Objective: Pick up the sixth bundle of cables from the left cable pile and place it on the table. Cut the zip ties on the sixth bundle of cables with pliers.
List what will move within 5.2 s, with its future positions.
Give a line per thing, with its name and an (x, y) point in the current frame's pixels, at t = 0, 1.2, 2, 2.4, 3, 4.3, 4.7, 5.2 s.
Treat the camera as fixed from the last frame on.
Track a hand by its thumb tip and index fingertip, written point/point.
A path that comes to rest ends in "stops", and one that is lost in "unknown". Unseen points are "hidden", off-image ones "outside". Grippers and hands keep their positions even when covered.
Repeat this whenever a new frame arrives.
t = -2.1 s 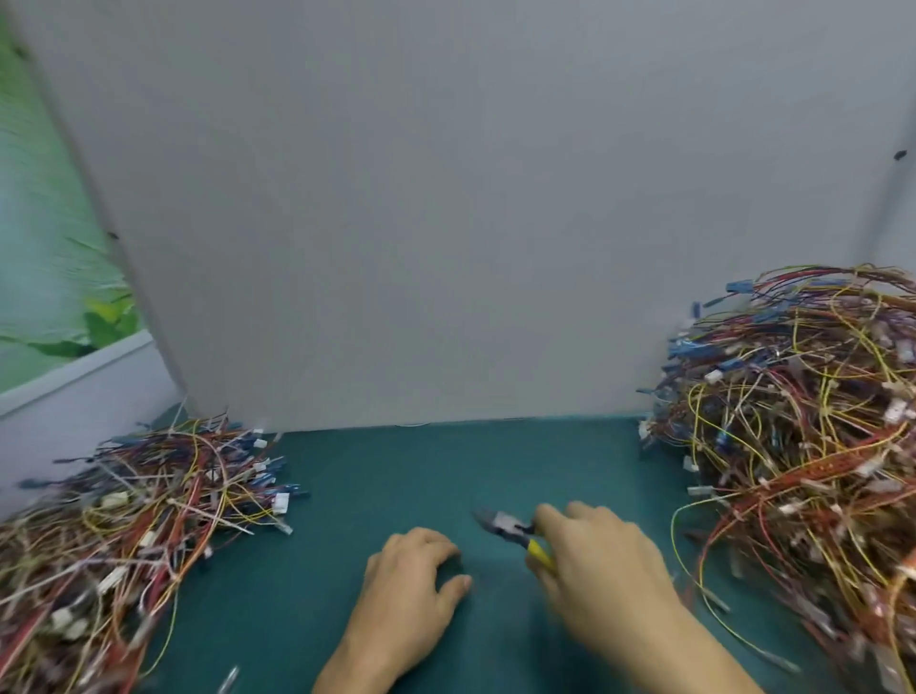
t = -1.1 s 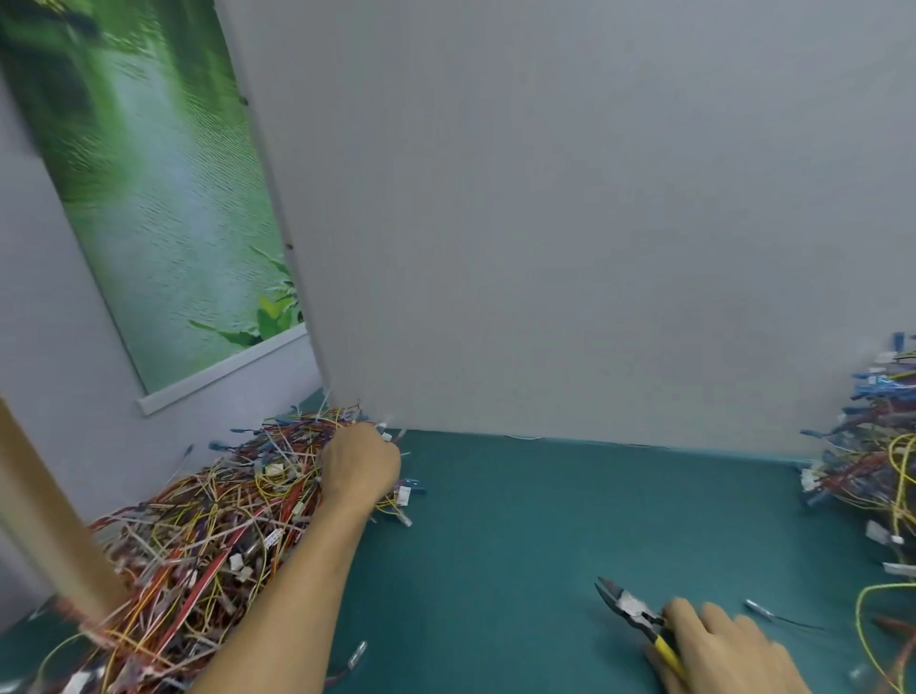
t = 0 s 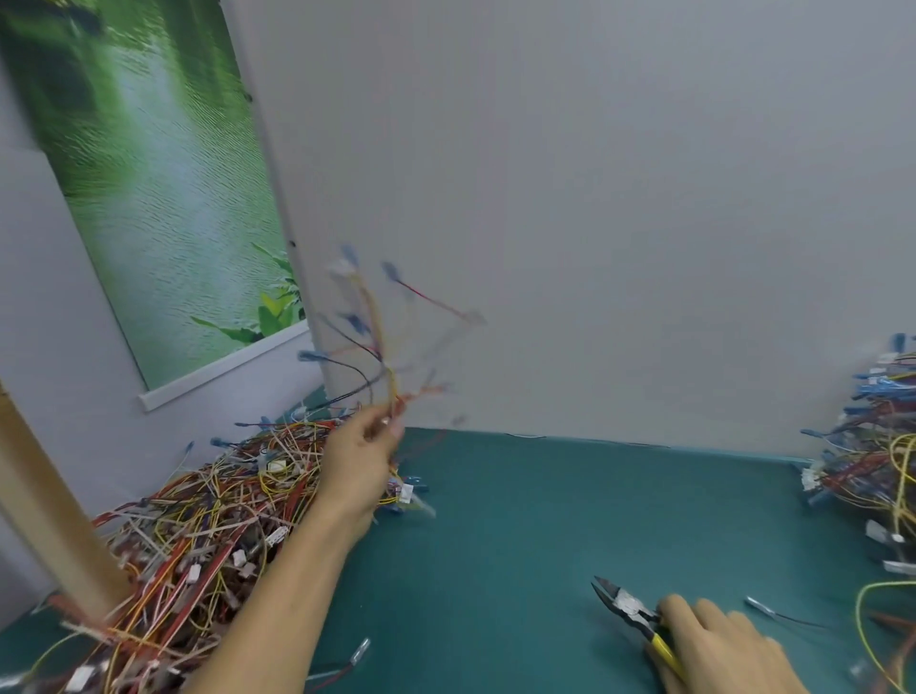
yellow-handled cutting pliers: (644, 624) (675, 541) (818, 538) (792, 521) (807, 507) (764, 531) (699, 578) (610, 553)
multicolored cable bundle: (375, 408) (528, 561) (600, 498) (595, 494) (583, 496) (585, 536) (589, 643) (586, 665)
left hand: (398, 422)/(405, 398) (621, 542)/(617, 557) (486, 500)/(491, 478) (502, 515)/(506, 528) (474, 455)/(481, 472) (484, 440)/(491, 395) (470, 551)/(476, 566) (476, 547)/(494, 544)
right hand: (614, 610)/(644, 600) (618, 523)/(622, 533) (766, 483)/(779, 489) (737, 479)/(740, 489) (739, 495)/(750, 509) (733, 581)/(750, 573) (687, 607)/(699, 599) (592, 564)/(613, 552)

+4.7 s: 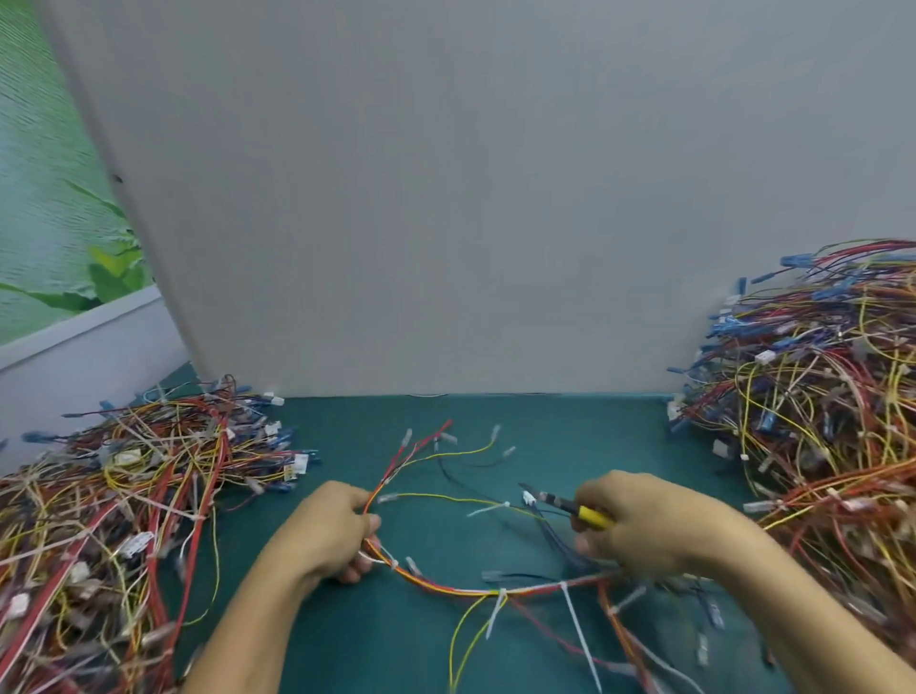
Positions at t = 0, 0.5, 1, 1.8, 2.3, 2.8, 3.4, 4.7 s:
yellow-handled cutting pliers: (584, 512) (507, 501) (692, 546) (627, 488) (636, 486) (631, 492) (622, 509) (619, 532)
multicolored cable bundle: (487, 590) (486, 610) (500, 610) (487, 596) (487, 599) (484, 607) (479, 617) (479, 620)
left hand: (367, 521)/(374, 535) (374, 516)/(393, 509) (366, 502)/(379, 519) (380, 495)/(390, 488) (379, 494)/(389, 490) (377, 495)/(387, 490) (374, 504)/(379, 502) (379, 502)/(362, 510)
right hand: (573, 540)/(584, 531) (490, 514)/(509, 500) (673, 559)/(701, 581) (589, 500)/(603, 507) (593, 505)/(609, 511) (594, 508)/(606, 518) (593, 529)/(608, 539) (599, 565)/(613, 542)

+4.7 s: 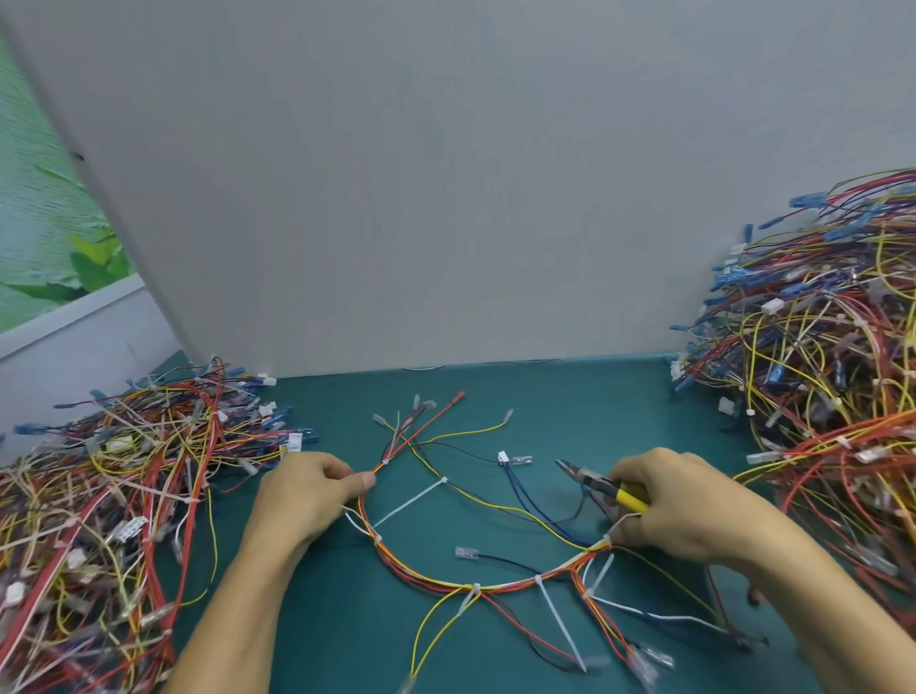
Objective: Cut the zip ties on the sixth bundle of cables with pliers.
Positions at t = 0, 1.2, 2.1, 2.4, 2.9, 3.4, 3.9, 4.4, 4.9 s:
yellow-handled cutting pliers: (620, 495) (675, 470) (674, 495) (669, 494) (666, 516) (659, 521) (656, 525) (655, 527) (665, 518)
multicolored cable bundle: (479, 588) (499, 582) (514, 575) (505, 575) (501, 575) (501, 574) (501, 575) stops
left hand: (376, 476)/(359, 485) (584, 548)/(600, 539) (622, 529)/(614, 524) (599, 518)/(593, 529) (586, 511)/(592, 521) (585, 512)/(590, 523) (583, 513)/(586, 524) (583, 512)/(586, 522) (534, 470)/(541, 461)
right hand: (600, 529)/(615, 505) (644, 496)/(641, 486) (664, 525)/(643, 485) (690, 523)/(667, 491) (693, 512)/(680, 527) (698, 522)/(674, 526) (689, 525)/(670, 518) (683, 527)/(684, 534) (684, 522)/(654, 505)

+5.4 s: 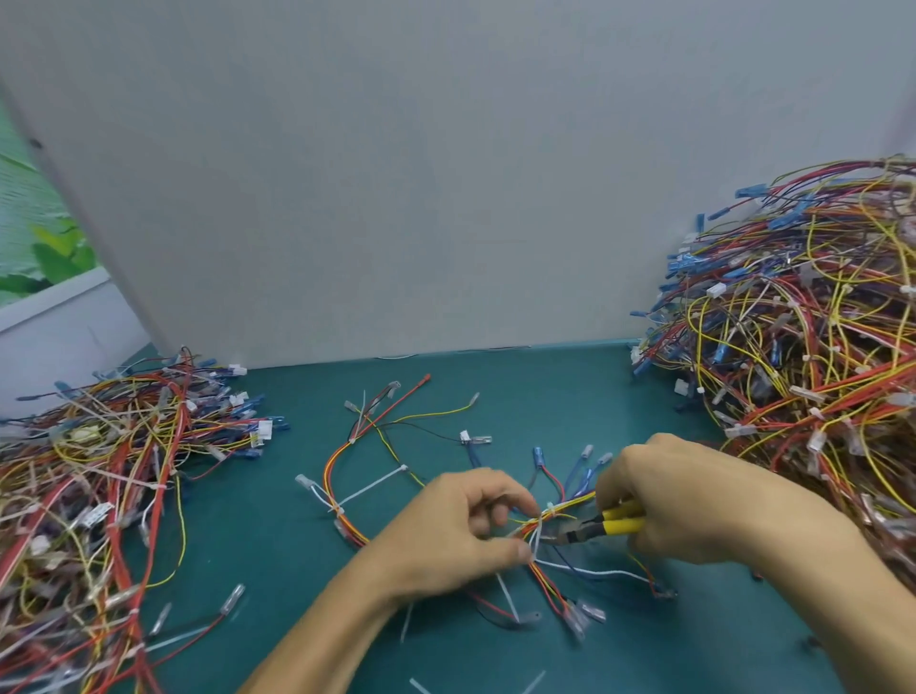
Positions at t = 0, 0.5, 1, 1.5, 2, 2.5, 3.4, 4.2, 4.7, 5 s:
yellow-handled cutting pliers: (605, 525) (600, 532) (595, 531) (592, 533) (591, 535) (592, 516) (570, 525) (551, 527) (545, 529) (544, 529)
white zip tie tails: hidden hidden hidden hidden hidden (481, 472) hidden (450, 497) stops
left hand: (531, 554)/(540, 520) (531, 519)/(530, 530) (532, 519)/(522, 531) (533, 519)/(517, 534) (534, 521)/(517, 537) (511, 490)/(503, 505) (499, 562)/(499, 520) (479, 523)/(473, 515) stops
right hand: (627, 526)/(612, 519) (622, 524)/(617, 527) (619, 522)/(608, 523) (620, 518)/(608, 516) (620, 517)/(629, 521) (624, 502)/(612, 493) (599, 506)/(583, 503) (579, 501)/(556, 499) stops

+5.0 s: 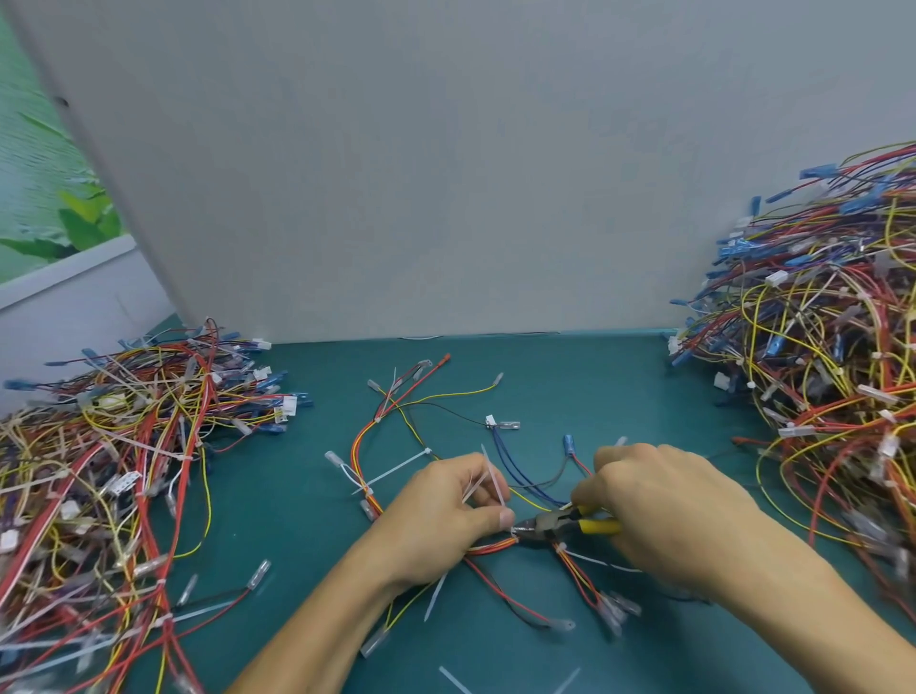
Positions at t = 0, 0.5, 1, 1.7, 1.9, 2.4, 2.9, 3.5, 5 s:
yellow-handled cutting pliers: (577, 522) (574, 527) (575, 533) (617, 526) (605, 521) (585, 529) (566, 533) (560, 535) (654, 545)
multicolored cable bundle: (478, 550) (479, 552) (479, 553) (505, 546) (502, 548) (499, 546) (494, 544) (493, 544) (543, 562)
left hand: (511, 510)/(505, 500) (512, 515)/(506, 504) (514, 517)/(508, 507) (467, 519)/(476, 507) (487, 550)/(500, 515) (497, 516)/(494, 525) (496, 509)/(490, 522) (496, 510)/(490, 522) (424, 465)/(424, 459)
right hand: (615, 498)/(590, 498) (611, 501)/(588, 505) (618, 509)/(600, 516) (647, 508)/(635, 511) (617, 517)/(637, 512) (598, 513)/(609, 513) (595, 514)/(589, 519) (591, 513)/(581, 523) (702, 534)/(676, 521)

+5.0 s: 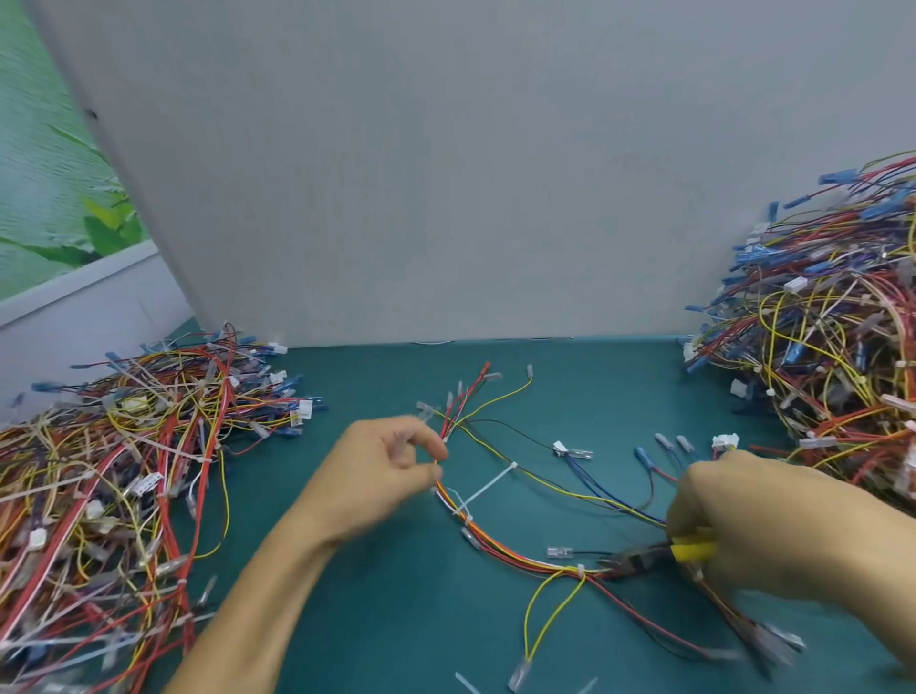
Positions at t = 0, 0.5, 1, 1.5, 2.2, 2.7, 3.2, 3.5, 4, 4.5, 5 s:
yellow-handled cutting pliers: (671, 554) (587, 515) (572, 555) (547, 564) (541, 567) (536, 569) (535, 571) (535, 570) (526, 627) (558, 569) (514, 518)
multicolored cable bundle: (558, 569) (554, 568) (562, 608) (547, 606) (545, 607) (543, 608) (544, 608) (544, 607) (511, 607) (573, 643) (566, 658)
white zip tie tails: hidden hidden (478, 501) (471, 504) (471, 504) (471, 505) (472, 504) (455, 487) (382, 399) (407, 408) (415, 429)
left hand: (438, 471)/(439, 465) (448, 517)/(475, 509) (485, 534)/(465, 547) (484, 530)/(472, 539) (483, 531)/(471, 537) (483, 531)/(471, 537) (483, 535)/(470, 539) (468, 514)/(454, 523) (390, 432)/(414, 434) (406, 442)/(432, 441) (421, 448)/(449, 469)
right hand: (720, 543)/(694, 530) (593, 501)/(590, 489) (585, 547)/(576, 519) (561, 553)/(560, 540) (557, 558)/(561, 548) (558, 562)/(560, 545) (565, 561)/(565, 561) (563, 560)/(563, 558) (561, 617)/(532, 605) (581, 582)/(579, 571) (530, 518)/(539, 515)

